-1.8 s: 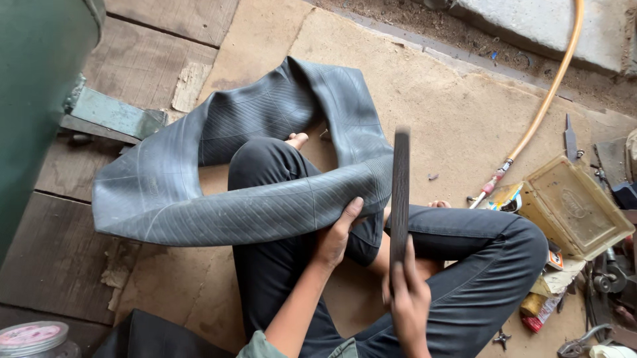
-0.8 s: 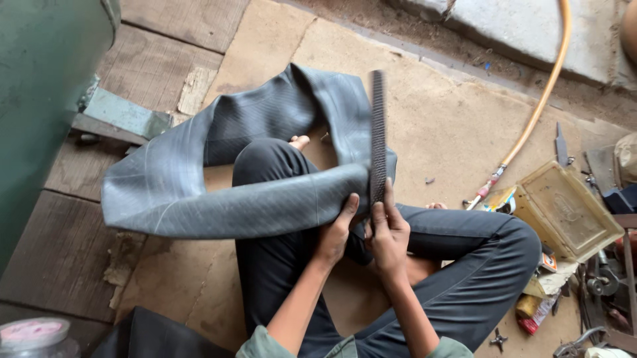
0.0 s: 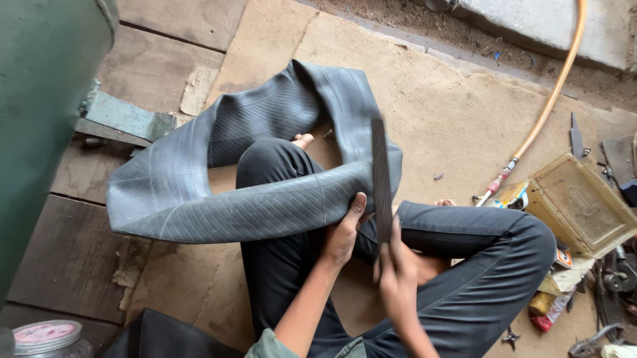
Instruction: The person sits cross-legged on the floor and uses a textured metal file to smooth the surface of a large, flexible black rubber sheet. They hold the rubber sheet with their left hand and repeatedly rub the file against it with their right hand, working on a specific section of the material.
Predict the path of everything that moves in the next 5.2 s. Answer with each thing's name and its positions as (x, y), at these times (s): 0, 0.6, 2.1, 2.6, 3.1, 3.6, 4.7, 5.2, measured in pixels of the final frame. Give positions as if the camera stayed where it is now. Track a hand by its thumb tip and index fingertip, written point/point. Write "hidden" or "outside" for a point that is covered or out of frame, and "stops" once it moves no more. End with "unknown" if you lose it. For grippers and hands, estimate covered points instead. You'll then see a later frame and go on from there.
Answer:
textured metal file: (381, 183) (400, 186) (387, 222) (384, 227) (381, 210) (393, 165) (386, 155) (385, 175)
left hand: (362, 200)/(367, 190) (361, 201)/(364, 191) (364, 206)/(371, 197) (356, 198)/(364, 190) (357, 199)/(362, 188) (358, 201)/(364, 191) (370, 209)/(377, 200) (368, 209)/(373, 196)
right hand: (384, 250)/(394, 222) (398, 250)/(405, 223) (388, 286)/(398, 257) (389, 290)/(398, 258) (389, 271)/(391, 244) (393, 241)/(397, 214) (387, 238)/(403, 203) (379, 251)/(399, 217)

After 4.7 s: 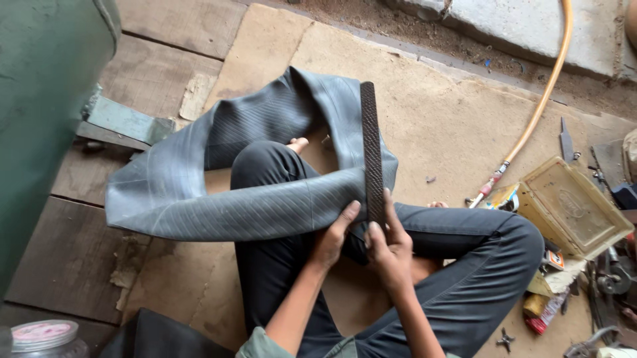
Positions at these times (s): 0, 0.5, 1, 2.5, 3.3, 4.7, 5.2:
textured metal file: (372, 154) (371, 173) (376, 216) (363, 144) (377, 225) (376, 183) (368, 202)
right hand: (374, 234)/(389, 201) (367, 247)/(385, 213) (370, 287)/(387, 253) (364, 226)/(379, 190) (374, 288)/(384, 253) (374, 252)/(383, 217) (366, 265)/(374, 239)

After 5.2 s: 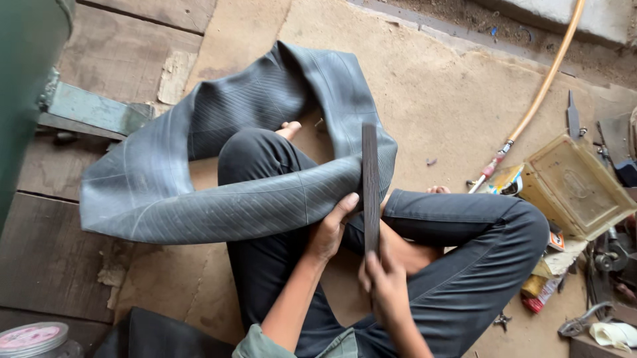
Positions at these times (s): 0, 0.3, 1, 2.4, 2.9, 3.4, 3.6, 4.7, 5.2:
black rubber inner tube: (266, 205) (270, 206) (268, 204) (276, 203) (279, 202) (277, 204) (284, 204) (281, 207) (276, 204)
textured metal file: (371, 189) (397, 147) (386, 192) (387, 135) (376, 182) (381, 203) (387, 159) (388, 169) (380, 164)
left hand: (355, 198)/(364, 185) (359, 195)/(362, 181) (361, 195)/(365, 180) (363, 197)/(364, 186) (365, 193)/(369, 183) (365, 193)/(366, 182) (371, 195)/(371, 186) (367, 198)/(368, 190) (363, 198)/(366, 188)
right hand: (369, 256)/(377, 227) (387, 223)/(396, 195) (388, 256)/(392, 226) (382, 206)/(390, 182) (381, 249)/(388, 217) (379, 268)/(391, 236) (378, 228)/(395, 196) (376, 234)/(392, 201) (371, 237)/(383, 206)

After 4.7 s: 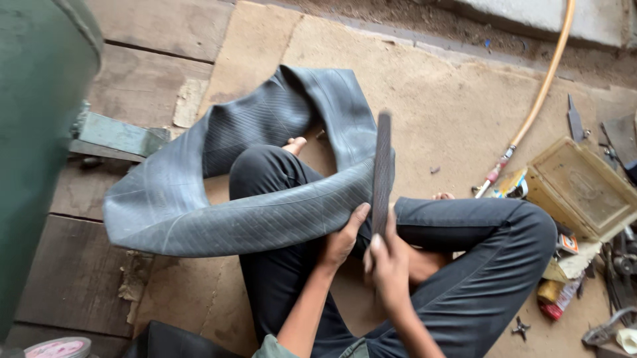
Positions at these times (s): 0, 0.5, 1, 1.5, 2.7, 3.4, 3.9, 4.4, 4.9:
textured metal file: (382, 176) (375, 172) (376, 181) (382, 200) (373, 191) (380, 154) (372, 193) (386, 210) (387, 178)
left hand: (364, 205)/(365, 197) (360, 205)/(363, 195) (363, 200)/(364, 189) (364, 202)/(362, 192) (361, 205)/(362, 190) (366, 206)/(365, 196) (359, 197)/(361, 188) (359, 196)/(356, 183) (359, 197)/(354, 184)
right hand: (375, 239)/(389, 207) (370, 243)/(381, 212) (371, 254)/(382, 221) (380, 258)/(389, 224) (372, 255)/(381, 222) (379, 220)/(389, 191) (372, 264)/(386, 231) (389, 270)/(391, 243) (384, 246)/(392, 215)

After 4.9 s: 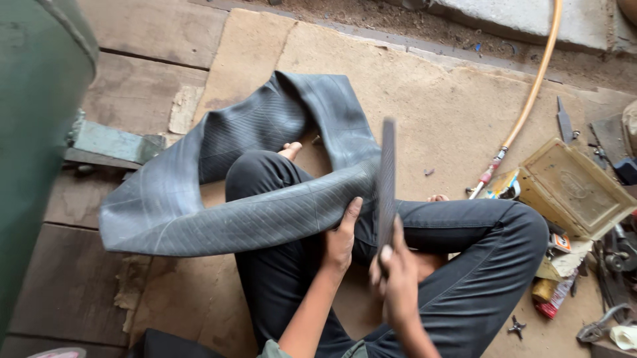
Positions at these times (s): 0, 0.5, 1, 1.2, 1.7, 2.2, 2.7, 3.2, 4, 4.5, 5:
textured metal file: (386, 184) (374, 165) (384, 161) (376, 208) (371, 173) (360, 152) (384, 145) (394, 146) (381, 204) (393, 154) (385, 158)
left hand: (359, 203)/(354, 190) (361, 212)/(357, 195) (359, 208)/(357, 194) (358, 207)/(357, 192) (356, 208)/(355, 192) (356, 209)/(357, 194) (362, 202)/(368, 196) (364, 197)/(369, 194) (362, 194)/(362, 186) (368, 218)/(366, 207) (366, 211)/(363, 201)
right hand: (384, 251)/(392, 220) (390, 228)/(386, 198) (389, 225)/(391, 202) (384, 264)/(384, 240) (390, 239)/(389, 211) (381, 225)/(387, 196) (379, 223)/(389, 198) (382, 211)/(398, 184) (368, 270)/(386, 236) (387, 214)/(399, 188) (380, 224)/(391, 197)

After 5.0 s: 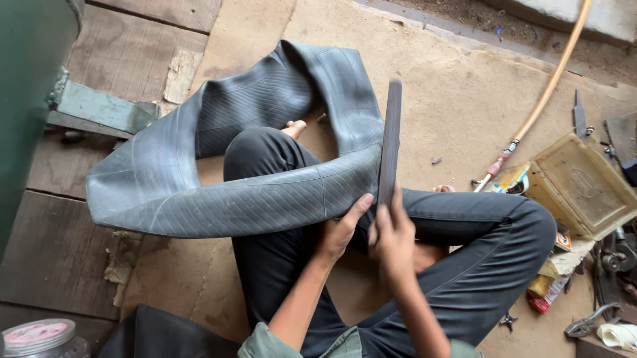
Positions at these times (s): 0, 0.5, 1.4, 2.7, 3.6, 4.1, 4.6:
black rubber inner tube: (283, 200) (282, 203) (277, 207) (282, 206) (276, 206) (281, 198) (267, 195)
textured metal file: (390, 145) (388, 158) (388, 183) (385, 199) (384, 139) (384, 131) (393, 218)
right hand: (380, 214)/(393, 186) (380, 225)/(390, 198) (383, 254)/(394, 221) (382, 259)/(394, 228) (381, 217)/(393, 184) (380, 209)/(393, 176) (394, 290)/(406, 252)

